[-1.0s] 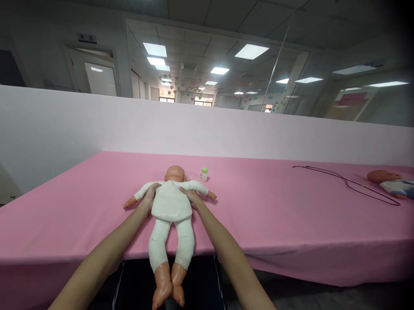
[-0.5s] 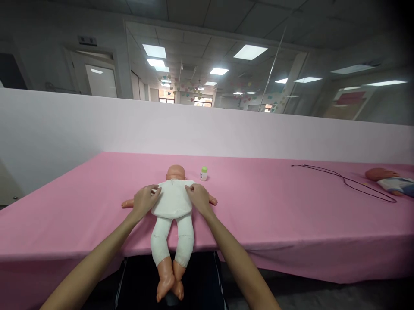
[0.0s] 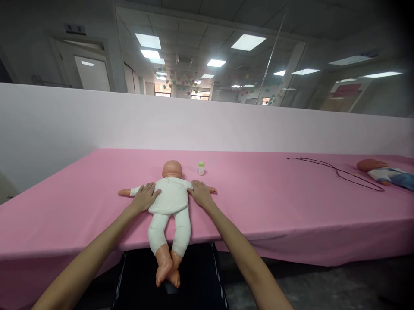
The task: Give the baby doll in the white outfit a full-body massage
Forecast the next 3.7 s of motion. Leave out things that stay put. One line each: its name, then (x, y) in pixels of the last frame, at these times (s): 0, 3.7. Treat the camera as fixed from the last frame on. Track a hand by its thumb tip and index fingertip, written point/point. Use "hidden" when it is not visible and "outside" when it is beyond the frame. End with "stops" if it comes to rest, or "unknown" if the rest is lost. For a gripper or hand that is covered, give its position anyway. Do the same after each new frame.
left hand: (159, 193)/(157, 189) (163, 184)/(163, 182)
right hand: (187, 187)/(191, 184) (176, 182)/(175, 179)

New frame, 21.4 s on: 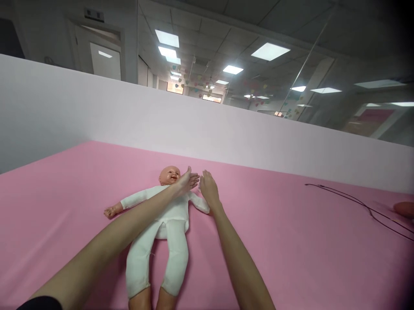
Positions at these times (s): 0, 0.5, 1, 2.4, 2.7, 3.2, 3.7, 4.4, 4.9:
left hand: (191, 166)/(202, 174) (163, 163)/(180, 162) (161, 181)/(164, 177) (171, 168)/(168, 174) (172, 168)/(167, 177) (171, 169)/(166, 178) (171, 171)/(167, 175) (170, 182)/(169, 171) (169, 182)/(168, 172)
right hand: (200, 177)/(198, 172) (159, 184)/(169, 165) (165, 183)/(163, 178) (178, 170)/(177, 175) (177, 170)/(175, 175) (176, 171)/(175, 175) (176, 171)/(175, 174) (173, 185)/(173, 174) (174, 185)/(174, 178)

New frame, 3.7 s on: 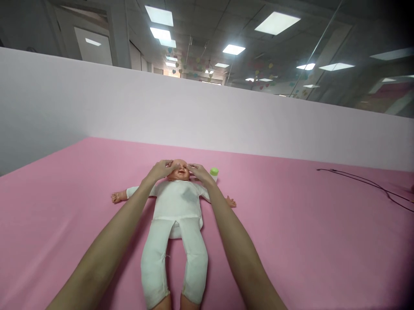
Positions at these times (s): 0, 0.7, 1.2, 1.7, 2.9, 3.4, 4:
left hand: (178, 165)/(174, 169) (179, 177)/(176, 165) (177, 177)/(175, 167) (168, 170)/(168, 168) (133, 189)/(131, 181) (144, 184)/(141, 183) (157, 196)/(164, 192)
right hand: (184, 165)/(183, 168) (182, 180)/(180, 168) (183, 180)/(182, 172) (188, 180)/(191, 184) (222, 182)/(222, 193) (205, 190)/(209, 184) (194, 199)/(186, 194)

